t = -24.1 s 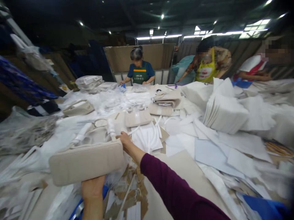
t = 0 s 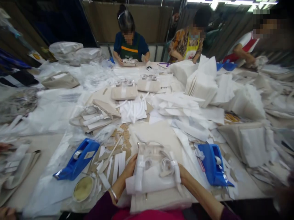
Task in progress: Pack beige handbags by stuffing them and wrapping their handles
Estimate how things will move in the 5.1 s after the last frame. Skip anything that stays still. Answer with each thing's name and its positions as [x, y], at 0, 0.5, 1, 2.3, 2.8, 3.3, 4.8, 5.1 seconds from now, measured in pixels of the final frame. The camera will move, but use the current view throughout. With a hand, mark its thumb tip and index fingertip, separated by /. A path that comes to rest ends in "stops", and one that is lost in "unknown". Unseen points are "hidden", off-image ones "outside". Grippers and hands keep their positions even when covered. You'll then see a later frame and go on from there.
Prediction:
beige handbag with white-wrapped handles: [155, 180] [160, 172] [161, 176] [160, 172] [160, 174] [162, 179] [164, 182] [161, 188]
left hand: [142, 158]/[143, 154] [140, 151]/[141, 147] [143, 157]/[145, 151] [144, 151]/[144, 147] [149, 172]/[149, 169] [153, 179]/[156, 170] [144, 179]/[150, 173] unknown

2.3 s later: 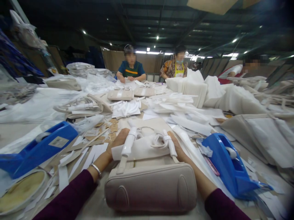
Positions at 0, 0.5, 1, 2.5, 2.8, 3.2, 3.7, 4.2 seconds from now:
beige handbag with white-wrapped handles: [150, 171] [149, 170] [150, 174] [153, 178] [146, 183] [135, 193] [126, 192] [132, 190]
left hand: [130, 138]/[130, 134] [130, 159]/[133, 158] [135, 166]/[142, 160] [119, 158]/[133, 163] unknown

